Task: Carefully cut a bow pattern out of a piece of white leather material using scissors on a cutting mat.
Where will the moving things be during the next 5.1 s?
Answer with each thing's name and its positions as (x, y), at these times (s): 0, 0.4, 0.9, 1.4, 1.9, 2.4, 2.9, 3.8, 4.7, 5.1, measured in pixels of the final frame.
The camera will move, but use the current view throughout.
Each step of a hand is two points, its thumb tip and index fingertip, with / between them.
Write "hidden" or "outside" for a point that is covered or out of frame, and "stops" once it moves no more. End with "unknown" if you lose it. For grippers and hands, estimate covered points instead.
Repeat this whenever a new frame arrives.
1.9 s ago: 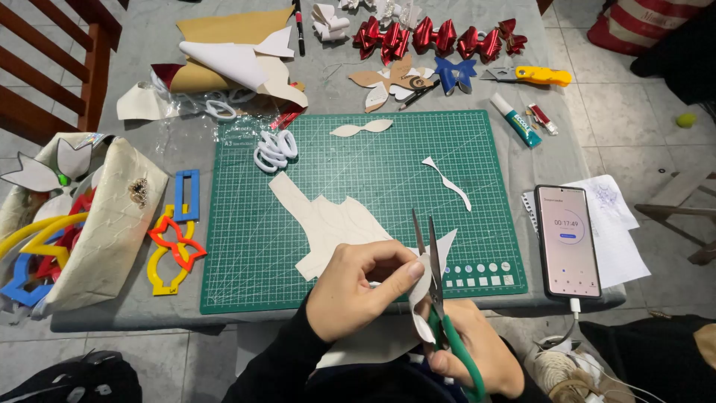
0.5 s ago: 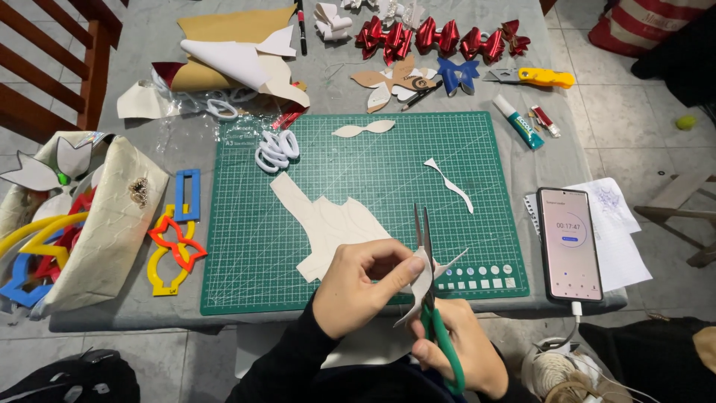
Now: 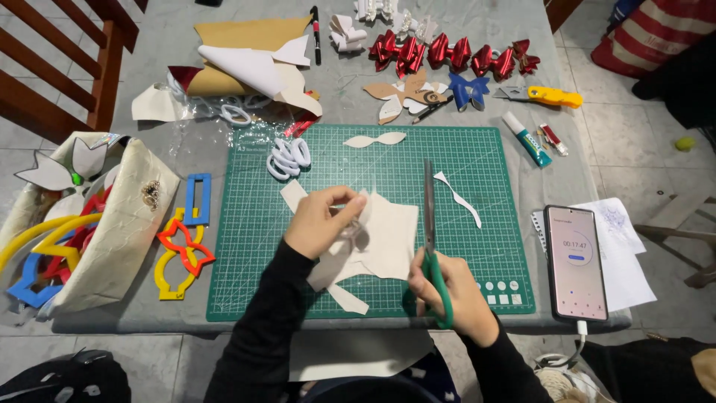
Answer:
green-handled scissors: (431, 251) (483, 272) (501, 270) (493, 271) (494, 232) (491, 225) (439, 302) (439, 291) (443, 292) (445, 292)
white leather piece with traced bow pattern: (385, 237) (385, 237) (385, 237) (412, 213) (417, 220) (395, 229) (376, 243) (381, 252) (385, 254) (386, 254)
small white leather leaf cutout: (365, 210) (393, 142) (367, 153) stops
left hand: (364, 200)/(361, 214) (397, 145)/(388, 148) (387, 236)/(404, 188) (417, 201)/(403, 198) (426, 243)/(416, 216) (430, 243)/(398, 214) (400, 246)/(374, 221) (405, 256)/(387, 232) (409, 256)/(393, 234) (411, 256)/(394, 233)
right hand: (408, 278)/(415, 286) (468, 297)/(463, 307) (483, 288)/(477, 300) (464, 286)/(464, 297) (449, 243)/(448, 246) (450, 247)/(458, 241) (429, 337)/(418, 330) (420, 321)/(418, 317) (422, 320)/(423, 318) (422, 319)/(426, 320)

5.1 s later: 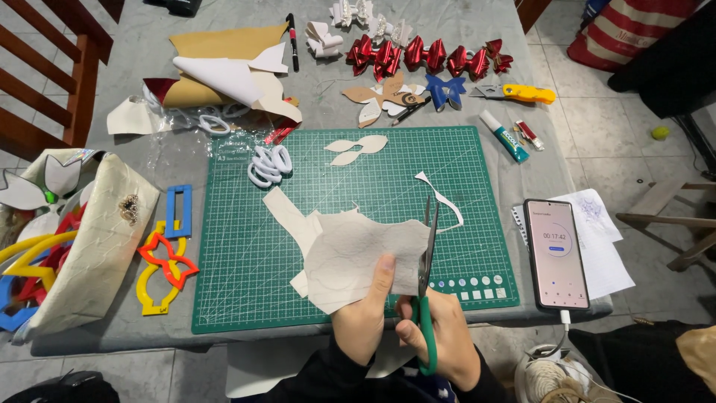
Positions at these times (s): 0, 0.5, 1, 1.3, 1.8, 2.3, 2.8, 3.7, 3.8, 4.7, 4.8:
green-handled scissors: (423, 293) (423, 291) (429, 300) (429, 302) (430, 304) (432, 304) stops
white leather piece with traced bow pattern: (362, 259) (363, 253) (366, 221) (371, 218) (372, 219) (372, 222) (375, 234) (370, 239) (369, 237) (376, 236) (377, 236)
left hand: (388, 260)/(371, 237) (404, 256)/(402, 263) (401, 256)/(390, 244) (400, 257)/(393, 199) (401, 258)/(401, 213) (407, 257)/(402, 257) (416, 265)/(415, 262) (415, 267)/(412, 255) (414, 268)/(410, 257) (413, 276)/(408, 237) (412, 276)/(409, 245)
right hand: (400, 322)/(407, 323) (400, 322)/(409, 325) (427, 347)/(425, 337) (429, 351)/(430, 341) (425, 354)/(432, 343) (422, 351)/(435, 344) (427, 353)/(417, 338) (429, 346)/(419, 338) (432, 349)/(422, 339) (436, 347)/(421, 340) (437, 349)/(424, 339)

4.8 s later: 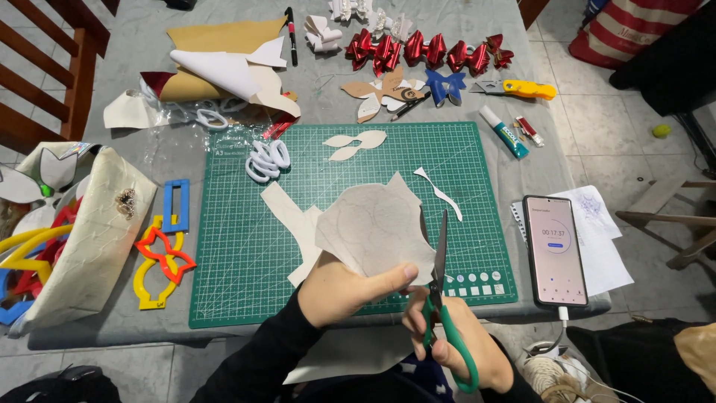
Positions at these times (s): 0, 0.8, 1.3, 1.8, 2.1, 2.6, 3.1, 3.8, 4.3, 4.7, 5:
green-handled scissors: (435, 299) (442, 301) (442, 300) (441, 303) (437, 304) (434, 306) (435, 311) (442, 316) (445, 317) (441, 309) (434, 312)
white leather piece with traced bow pattern: (376, 229) (386, 223) (390, 225) (389, 229) (391, 236) (394, 240) (402, 247) (407, 251) (409, 254) (407, 250) (405, 260)
left hand: (410, 270)/(408, 238) (415, 264)/(411, 257) (412, 270)/(408, 264) (408, 271)/(404, 271) (412, 271)/(403, 266) (406, 277)/(391, 287) (407, 289)/(385, 298) (405, 297)/(380, 295) (404, 300)/(379, 299) (414, 273)/(390, 289) (418, 280)/(393, 302)
right hand: (436, 342)/(422, 333) (441, 343)/(434, 343) (441, 338)/(431, 339) (439, 345)/(439, 347) (439, 347)/(432, 343) (436, 350)/(435, 346) (446, 356)/(437, 349) (453, 363)/(458, 355) (457, 369)/(467, 356) (446, 358)/(441, 348) (432, 358)/(419, 343)

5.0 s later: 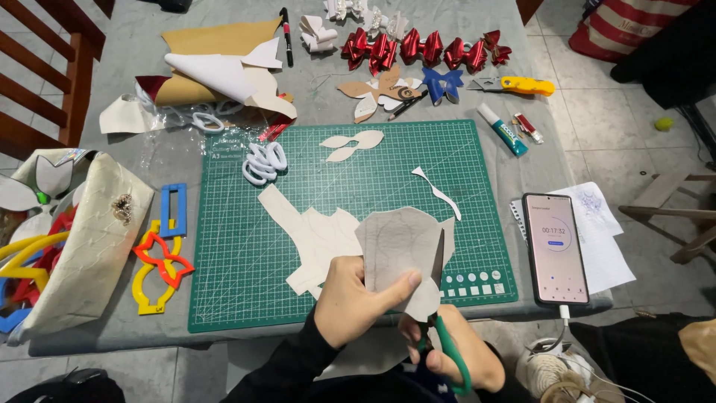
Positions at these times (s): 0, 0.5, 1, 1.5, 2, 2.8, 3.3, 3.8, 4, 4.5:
green-handled scissors: (432, 309) (429, 310) (431, 307) (431, 310) (433, 308) (428, 310) (433, 306) (432, 305) (426, 311) (429, 328)
white leather piece with traced bow pattern: (403, 257) (399, 258) (398, 255) (397, 254) (399, 264) (389, 251) (399, 263) (398, 261) (384, 247) (374, 236)
left hand: (416, 277)/(391, 300) (414, 274)/(407, 289) (413, 272)/(401, 290) (412, 256)/(409, 253) (416, 263)/(398, 276) (404, 245)/(406, 231) (416, 262)/(400, 271) (414, 260)/(406, 259) (401, 243)/(401, 229) (386, 229)/(388, 211)
right hand: (430, 355)/(418, 340) (419, 345)/(415, 341) (411, 340)/(416, 340) (423, 349)/(413, 343) (421, 347)/(413, 345) (425, 353)/(417, 342) (421, 346)/(412, 344) (420, 342)/(413, 346) (424, 359)/(411, 343) (428, 372)/(428, 360)

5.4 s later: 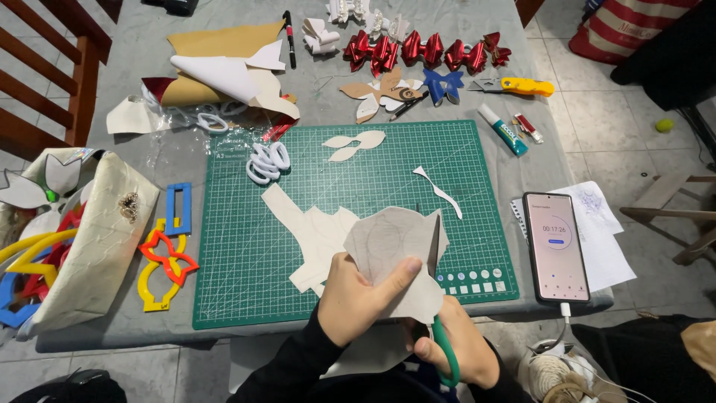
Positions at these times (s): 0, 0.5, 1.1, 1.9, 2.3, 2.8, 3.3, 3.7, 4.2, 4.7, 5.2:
green-handled scissors: (432, 300) (432, 301) (436, 298) (435, 291) (438, 294) (440, 296) (433, 309) (441, 339) (426, 304) (439, 293) (438, 292)
white leather piece with traced bow pattern: (396, 262) (397, 263) (406, 271) (406, 272) (406, 274) (406, 275) (388, 253) (365, 239) (385, 250) (405, 274) (403, 274)
left hand: (415, 259)/(411, 258) (417, 262)/(414, 253) (416, 261)/(411, 247) (412, 258)/(409, 240) (413, 258)/(411, 245) (416, 262)/(414, 248) (394, 238)/(391, 212) (372, 222)/(389, 219) (397, 241)/(394, 216) (414, 265)/(413, 251) (413, 262)/(412, 248)
right hand: (418, 343)/(409, 344) (417, 342)/(412, 330) (418, 336)/(414, 283) (420, 333)/(418, 277) (423, 332)/(436, 270) (423, 337)/(426, 269) (436, 362)/(418, 351) (456, 386)/(442, 386) (434, 353)/(418, 350) (437, 342)/(401, 319) (430, 335)/(425, 269)

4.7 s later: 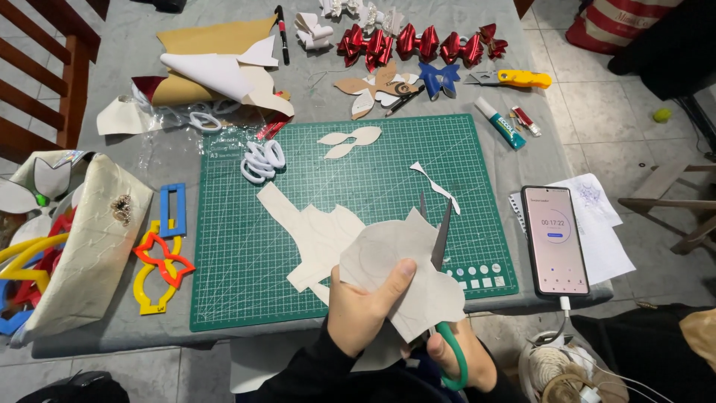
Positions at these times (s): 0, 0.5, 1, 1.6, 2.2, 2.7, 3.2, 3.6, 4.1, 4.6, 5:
green-handled scissors: (435, 291) (434, 291) (436, 291) (437, 294) (439, 294) (438, 298) (438, 298) (442, 301) (442, 301) (447, 305) (450, 309)
white leather piece with traced bow pattern: (401, 273) (399, 273) (398, 272) (396, 267) (394, 272) (390, 276) (387, 278) (387, 278) (388, 283) stops
left hand: (409, 263)/(408, 249) (408, 261)/(407, 247) (408, 262)/(407, 245) (411, 256)/(406, 240) (412, 259)/(410, 247) (413, 269)/(412, 254) (411, 272)/(409, 253) (413, 271)/(402, 270) (411, 280)/(407, 266) (412, 285)/(414, 263) (411, 292)/(406, 275)
right hand: (433, 341)/(398, 318) (427, 333)/(422, 267) (429, 334)/(393, 285) (431, 333)/(424, 339) (436, 333)/(425, 354) (439, 339)/(426, 367) (440, 346)/(432, 349) (449, 348)/(444, 347) (454, 349)/(441, 345) (454, 351)/(454, 350) (461, 362)/(463, 355)

